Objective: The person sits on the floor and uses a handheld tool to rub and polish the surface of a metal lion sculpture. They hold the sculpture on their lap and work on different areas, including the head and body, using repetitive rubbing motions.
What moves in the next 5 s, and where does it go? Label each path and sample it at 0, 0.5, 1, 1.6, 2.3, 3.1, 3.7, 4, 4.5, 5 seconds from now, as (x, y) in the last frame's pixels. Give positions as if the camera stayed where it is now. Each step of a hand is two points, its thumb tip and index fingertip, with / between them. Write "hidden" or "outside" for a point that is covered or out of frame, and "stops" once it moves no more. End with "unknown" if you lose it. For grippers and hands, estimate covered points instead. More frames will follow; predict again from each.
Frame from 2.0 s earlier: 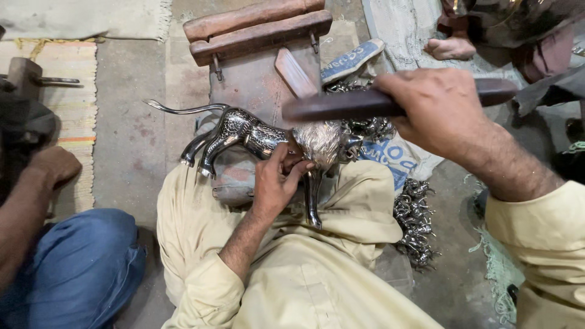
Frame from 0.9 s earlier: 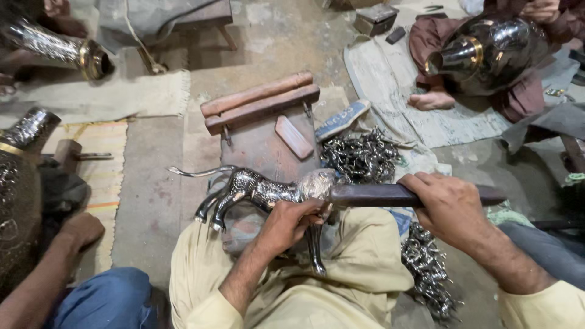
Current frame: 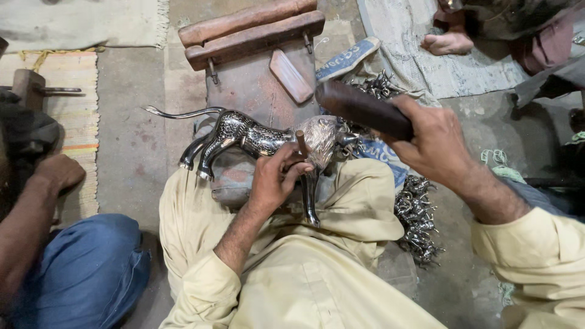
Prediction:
dark wooden mallet stick: (388, 117) (380, 97) (422, 133) (432, 157) (379, 99) (411, 117) (415, 162) (418, 116) (387, 107) (424, 144)
small metal chisel: (301, 146) (296, 148) (323, 155) (324, 158) (304, 152) (318, 158) (328, 156) (313, 153) (304, 153) (334, 160)
left hand: (305, 164)/(302, 148) (306, 165)/(297, 153) (322, 171)/(320, 152) (321, 170)/(323, 148) (311, 170)/(301, 151) (318, 170)/(316, 153) (324, 170)/(325, 151) (314, 171)/(308, 149) (313, 168)/(303, 156) (332, 177)/(333, 158)
right hand: (378, 130)/(383, 106) (382, 107)/(372, 80) (425, 148)/(420, 127) (427, 166)/(420, 144) (391, 118)/(388, 95) (415, 125)/(409, 112) (420, 179)/(416, 152) (402, 133)/(416, 121) (394, 120)/(387, 94) (432, 160)/(427, 138)

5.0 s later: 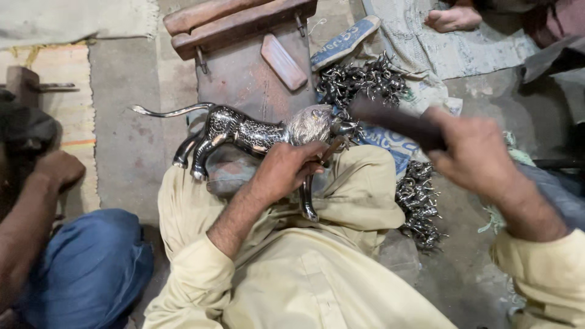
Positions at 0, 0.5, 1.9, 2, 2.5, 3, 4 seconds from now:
dark wooden mallet stick: (422, 131) (416, 164) (401, 115) (410, 130) (431, 157) (420, 175) (379, 152)
small metal chisel: (327, 152) (335, 158) (311, 152) (319, 154) (339, 168) (339, 167) (307, 153)
left hand: (325, 170)/(326, 150) (327, 175)/(339, 152) (317, 169)/(308, 149) (319, 169)/(316, 148) (324, 180)/(335, 165) (321, 178)/(335, 165) (309, 171)/(303, 148)
right hand: (430, 148)/(425, 124) (423, 179)/(420, 153) (391, 127)/(401, 104) (408, 140)/(399, 116) (420, 170)/(431, 158) (423, 183)/(422, 158) (376, 169)/(385, 153)

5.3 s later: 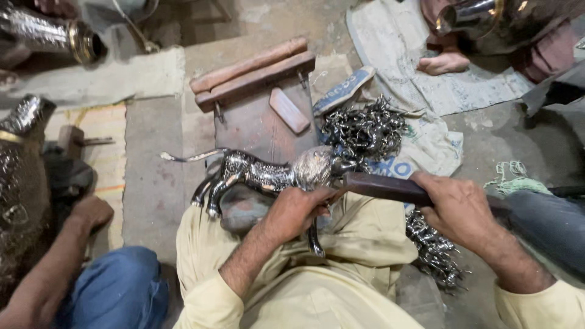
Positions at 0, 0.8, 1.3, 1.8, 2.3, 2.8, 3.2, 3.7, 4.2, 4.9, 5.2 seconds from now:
metal lion sculpture: (271, 177) (273, 179) (272, 179) (274, 180) (273, 178) (272, 180) (272, 182) (276, 180) (277, 186) stops
dark wooden mallet stick: (420, 194) (400, 174) (376, 154) (409, 175) (412, 195) (392, 164) (383, 170) (402, 182) (409, 198) (391, 188) (388, 190)
small metal chisel: (333, 197) (325, 195) (310, 197) (323, 203) (337, 204) (323, 202) (313, 203) (320, 209) (337, 213) (317, 212) (316, 213)
left hand: (330, 214)/(332, 194) (322, 212)/(324, 188) (315, 215)/(306, 196) (324, 216)/(322, 197) (328, 223)/(333, 204) (319, 219)/(321, 199) (315, 219)/(307, 199) (321, 220)/(319, 201) (326, 228)/(333, 209) (316, 226)/(315, 209) (315, 226)/(311, 212)
right hand: (431, 206)/(417, 177) (407, 190)/(400, 168) (385, 173)/(379, 151) (409, 180)/(393, 163) (417, 215)/(412, 194) (397, 188)/(401, 172) (389, 180)/(378, 160) (403, 190)/(387, 169) (411, 219)/(408, 192) (398, 197)/(382, 178) (393, 197)/(374, 176)

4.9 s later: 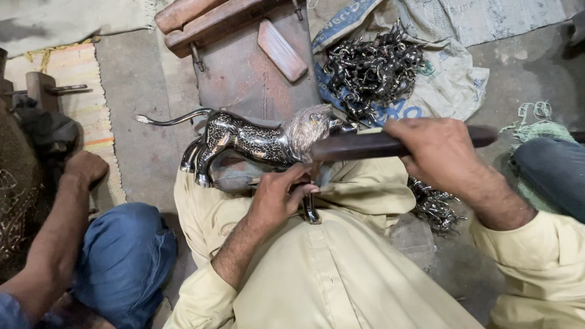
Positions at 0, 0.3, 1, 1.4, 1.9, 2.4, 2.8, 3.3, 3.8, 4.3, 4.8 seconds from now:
dark wooden mallet stick: (402, 143) (399, 146) (415, 149) (427, 161) (407, 144) (399, 144) (401, 138) (419, 169) (430, 145) (396, 136) (400, 146)
small metal chisel: (314, 173) (312, 173) (336, 171) (341, 180) (319, 177) (311, 176) (314, 178) (341, 186) (324, 178) (307, 179) (315, 182)
left hand: (313, 188)/(311, 169) (312, 188)/(307, 171) (328, 191)/(333, 170) (330, 196)/(340, 175) (317, 192)/(316, 169) (312, 191)/(306, 172) (319, 191)/(313, 172) (328, 200)/(334, 182) (321, 195)/(322, 175) (311, 197)/(305, 178) (317, 196)/(313, 176)
right hand: (409, 154)/(392, 131) (404, 155)/(382, 129) (428, 166)/(418, 147) (415, 182)/(427, 156) (403, 155)/(403, 137) (403, 147)/(385, 130) (406, 148)/(394, 126) (428, 182)/(421, 157) (411, 168)/(422, 140) (398, 143)/(381, 124) (409, 155)/(394, 131)

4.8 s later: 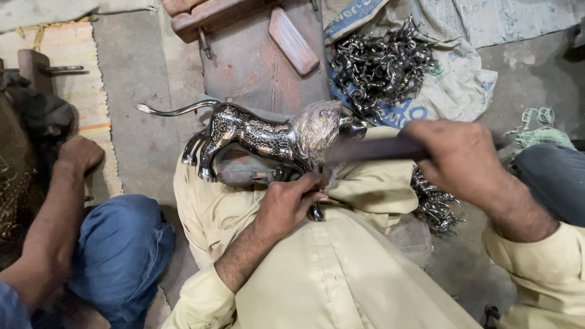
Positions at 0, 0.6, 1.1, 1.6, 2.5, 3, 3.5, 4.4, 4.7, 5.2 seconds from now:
metal lion sculpture: (269, 140) (272, 141) (256, 136) (244, 133) (243, 135) (243, 132) (251, 137) (274, 160) (277, 163) (284, 176)
dark wooden mallet stick: (411, 147) (398, 151) (348, 128) (275, 77) (316, 38) (400, 85) (372, 149) (357, 154) (360, 131) (410, 159)
small metal chisel: (323, 181) (254, 143) (248, 133) (241, 130) (262, 125) (285, 143) (153, 124) (210, 193) (218, 175) (311, 156)
left hand: (325, 195)/(321, 174) (276, 160)/(267, 145) (272, 145)/(261, 134) (267, 139)/(255, 136) (273, 142)/(262, 131) (278, 158)/(287, 137) (180, 129)/(170, 119) (224, 194)/(215, 183) (241, 185)/(234, 171) (325, 165)/(331, 143)
right hand: (419, 157)/(406, 132) (389, 173)/(391, 148) (353, 155)/(352, 127) (281, 91)/(251, 68) (319, 69)/(323, 32) (385, 94)/(369, 75) (359, 178)/(357, 156) (364, 176)/(349, 155) (354, 159)/(355, 143) (397, 169)/(393, 153)

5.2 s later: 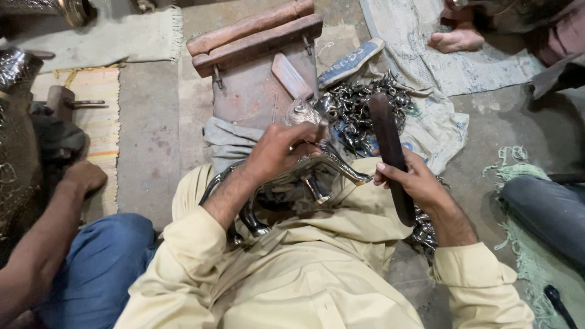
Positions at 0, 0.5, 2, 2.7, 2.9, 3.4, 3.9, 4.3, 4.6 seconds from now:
metal lion sculpture: (282, 168) (277, 175) (268, 169) (273, 168) (269, 169) (270, 164) (270, 166) (272, 168) (276, 170)
dark wooden mallet stick: (392, 159) (399, 158) (405, 131) (402, 146) (396, 142) (377, 113) (400, 113) (400, 142) (425, 131)
small metal chisel: (306, 142) (325, 146) (320, 143) (329, 146) (317, 138) (302, 135) (318, 138) (319, 140) (335, 138)
left hand: (318, 151)/(323, 130) (318, 154)/(328, 140) (316, 154)/(327, 139) (322, 156)/(328, 142) (315, 153)/(319, 137) (312, 144)/(301, 132) (316, 153)/(317, 133) (320, 151)/(324, 133) (326, 151)/(330, 137)
right hand: (382, 167)/(378, 156) (398, 164)/(409, 151) (405, 139)/(412, 123) (417, 152)/(415, 136) (411, 151)/(403, 129) (384, 116)/(381, 100) (408, 120)/(407, 102) (401, 157)/(404, 139) (410, 138)/(430, 124)

